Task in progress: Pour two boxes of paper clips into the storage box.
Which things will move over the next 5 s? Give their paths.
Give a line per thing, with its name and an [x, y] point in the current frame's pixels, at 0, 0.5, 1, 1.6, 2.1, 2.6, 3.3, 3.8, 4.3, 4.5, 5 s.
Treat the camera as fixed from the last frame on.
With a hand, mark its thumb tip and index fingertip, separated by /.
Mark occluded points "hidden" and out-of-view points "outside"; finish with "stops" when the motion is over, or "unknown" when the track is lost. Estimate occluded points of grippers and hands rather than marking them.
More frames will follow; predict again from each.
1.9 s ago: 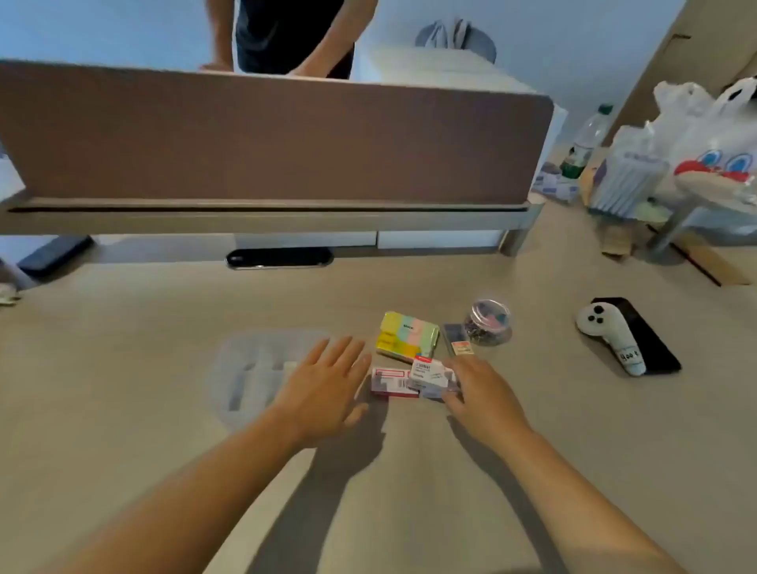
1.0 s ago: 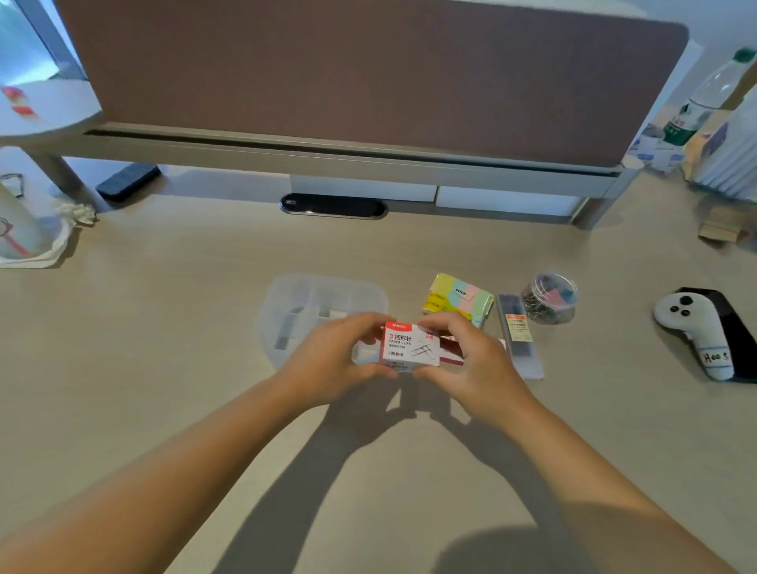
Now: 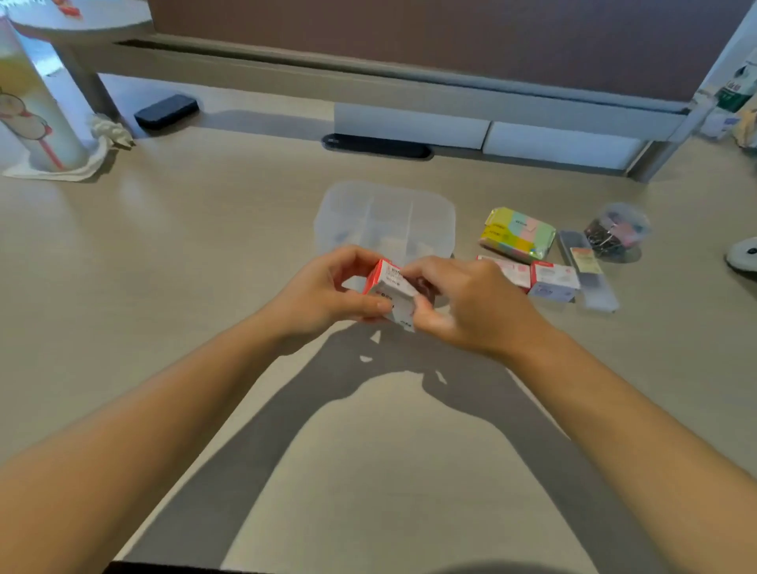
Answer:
red and white paper clip box: [394, 292] [360, 395] [374, 317] [346, 212] [342, 198] [351, 195] [347, 205] [342, 207] [343, 200] [344, 200] [347, 208]
bunch of metal paper clips: hidden hidden [375, 304] [351, 205] [349, 190] [357, 193] [349, 206] [344, 209] [343, 206] [344, 208] [347, 214]
left hand: [389, 308]/[396, 272] [353, 397]/[355, 379] [367, 317]/[371, 275] [338, 212]/[349, 174] [334, 198]/[341, 170] [351, 197]/[354, 163] [347, 210]/[338, 180] [338, 214]/[329, 185] [336, 209]/[328, 181] [334, 210]/[326, 181] [337, 218]/[328, 189]
right hand: [412, 291]/[398, 276] [377, 376]/[354, 350] [409, 231]/[416, 241] [339, 174]/[355, 177] [360, 177]/[362, 173] [362, 181]/[371, 174] [349, 197]/[357, 193] [345, 205]/[352, 203] [339, 220]/[346, 193] [343, 230]/[349, 195] [352, 235]/[349, 199]

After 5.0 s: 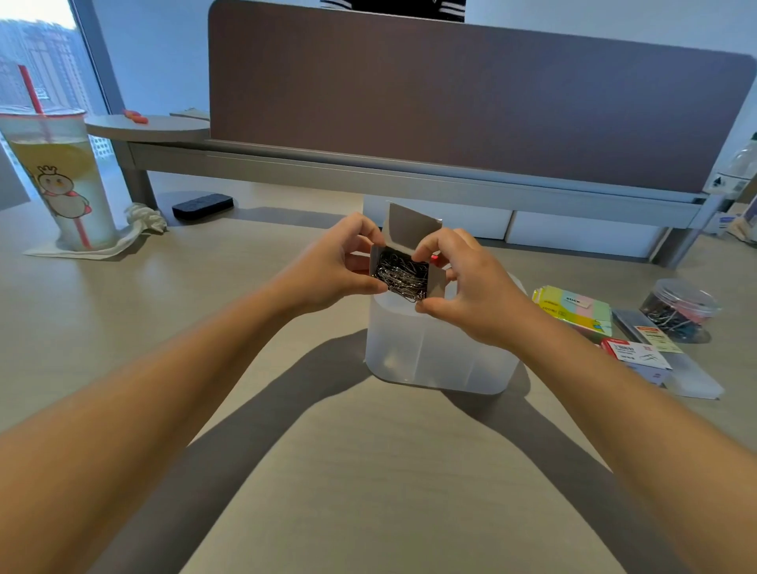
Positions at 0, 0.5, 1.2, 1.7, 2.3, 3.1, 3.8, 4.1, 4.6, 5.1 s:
red and white paper clip box: [405, 267] [405, 264] [405, 262] [403, 262] [403, 259] [398, 263] [376, 276] [285, 365] [271, 345] [271, 353]
bunch of metal paper clips: [402, 276] [401, 276] [401, 280] [399, 289] [404, 282] [395, 364] stops
left hand: [388, 281]/[385, 246] [388, 283]/[390, 244] [385, 280]/[384, 246] [388, 277]/[386, 248] [382, 274]/[383, 249] [377, 273]/[377, 253] [376, 288]/[358, 239] [295, 371]/[256, 318] [278, 359]/[233, 306] [505, 466]/[496, 413]
right hand: [406, 299]/[409, 256] [401, 300]/[402, 250] [413, 293]/[398, 256] [417, 297]/[396, 252] [423, 287]/[399, 246] [422, 289]/[395, 252] [410, 278]/[414, 225] [410, 413]/[400, 374] [396, 450]/[387, 407] [603, 385]/[600, 349]

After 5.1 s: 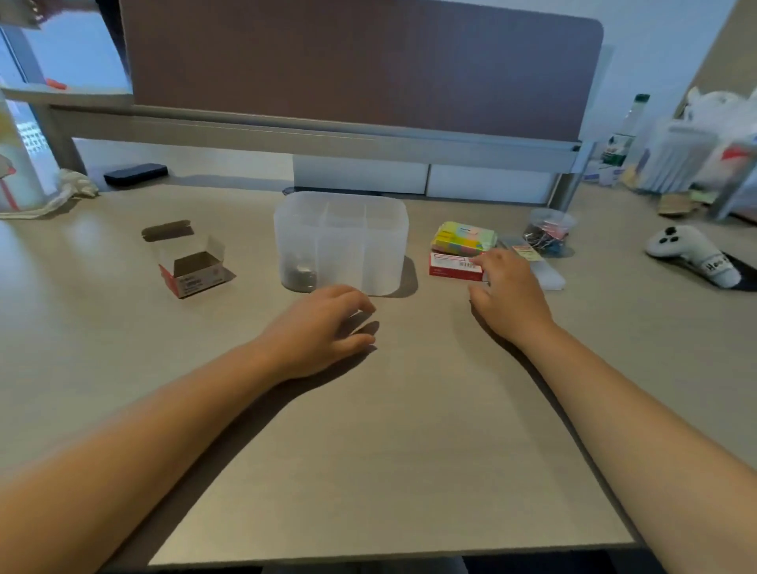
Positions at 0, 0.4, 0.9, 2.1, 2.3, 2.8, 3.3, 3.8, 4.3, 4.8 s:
red and white paper clip box: [499, 268] [495, 269] [472, 283] [350, 306] [348, 308] [350, 309] [340, 296] [333, 295] [307, 272] [286, 196]
bunch of metal paper clips: hidden hidden hidden hidden hidden hidden hidden [336, 284] [310, 259] [287, 182]
left hand: [379, 330]/[379, 300] [402, 328]/[396, 303] [404, 311]/[402, 281] [345, 307]/[351, 281] [343, 308]/[349, 280] [342, 306]/[347, 280] [324, 295]/[332, 268] [322, 297]/[321, 257] [297, 273]/[307, 236] [274, 194]/[283, 163]
right hand: [470, 280]/[472, 256] [493, 278]/[506, 253] [467, 289]/[476, 256] [351, 303]/[346, 279] [349, 301]/[343, 281] [356, 285]/[346, 279] [339, 275]/[341, 277] [350, 238]/[356, 244] [331, 212]/[335, 222] [299, 169]/[297, 168]

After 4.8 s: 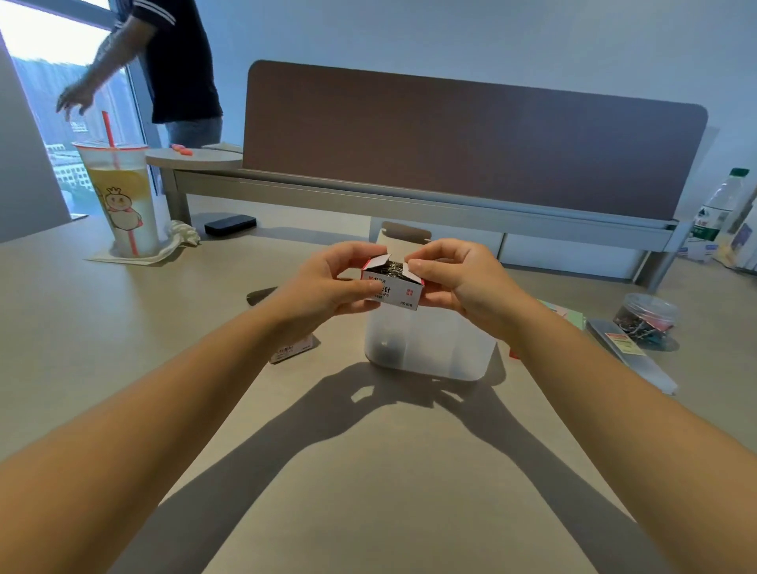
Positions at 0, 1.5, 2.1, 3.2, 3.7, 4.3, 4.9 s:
red and white paper clip box: [393, 283] [400, 269] stops
right hand: [407, 257]/[406, 257] [406, 263]/[404, 248] [404, 269]/[398, 247] [399, 277]/[395, 255] [398, 280]/[395, 256] [393, 285]/[389, 255] [392, 297]/[385, 253]

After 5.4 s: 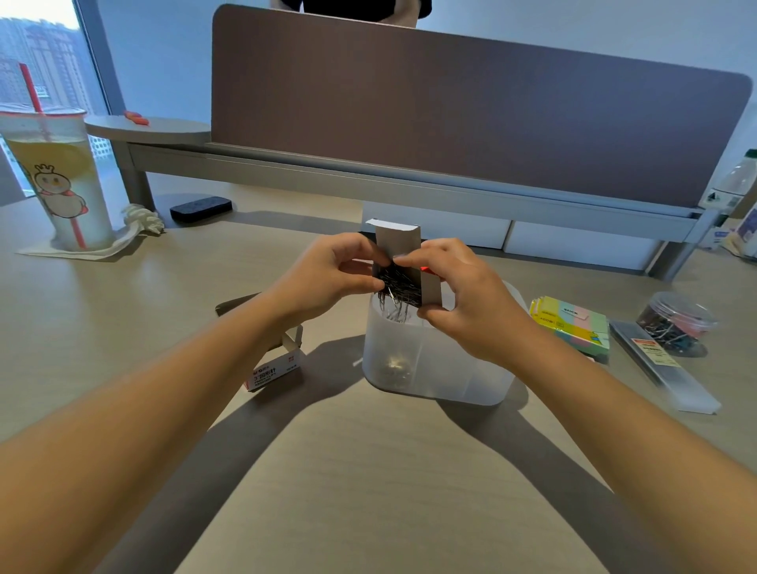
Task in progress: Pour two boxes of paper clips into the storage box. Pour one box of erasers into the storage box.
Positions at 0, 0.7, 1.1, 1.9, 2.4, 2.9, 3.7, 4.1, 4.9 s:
red and white paper clip box: [402, 276] [403, 276] [402, 276] [409, 268] [310, 372] [270, 354] stops
flat red and white box sleeve with barcode: [579, 366] [579, 366] [579, 366] [579, 366] [579, 366] [579, 366] [579, 366] [561, 367] [513, 451]
bunch of metal paper clips: [396, 292] [402, 359] stops
left hand: [382, 281]/[392, 264] [379, 274]/[387, 268] [378, 273]/[384, 266] [402, 282]/[398, 238] [312, 387]/[299, 324] [270, 365]/[247, 313] [514, 491]/[499, 440] [532, 471]/[513, 416] [502, 464]/[499, 413]
right hand: [412, 306]/[388, 254] [417, 306]/[389, 254] [420, 302]/[389, 252] [427, 267]/[434, 218] [388, 410]/[380, 354] [374, 460]/[366, 408] [596, 413]/[587, 375] [568, 385]/[569, 361] [512, 463]/[547, 415]

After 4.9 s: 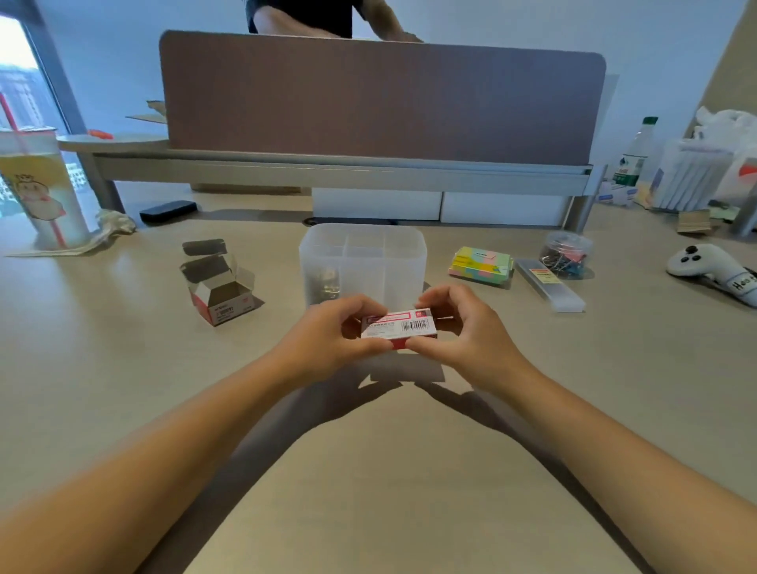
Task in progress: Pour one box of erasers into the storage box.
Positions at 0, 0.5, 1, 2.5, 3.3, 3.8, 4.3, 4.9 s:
flat red and white box sleeve with barcode: [399, 327] [371, 309] [368, 310] [391, 328] [400, 337] [403, 352] [394, 357] [394, 357]
inner box tray of silvery white blocks: hidden hidden hidden [335, 325] [325, 332] [309, 329] [337, 281] [352, 226]
left hand: [394, 339]/[394, 309] [364, 330]/[362, 294] [354, 328]/[356, 292] [341, 313]/[344, 309] [317, 323]/[322, 318] [298, 321]/[304, 317] [328, 270]/[335, 268] [352, 214]/[344, 204]
right hand: [398, 334]/[417, 296] [378, 309]/[402, 295] [386, 311]/[391, 306] [379, 343]/[383, 304] [386, 356]/[392, 318] [390, 362]/[388, 325] [349, 257]/[350, 262] [363, 219]/[363, 218]

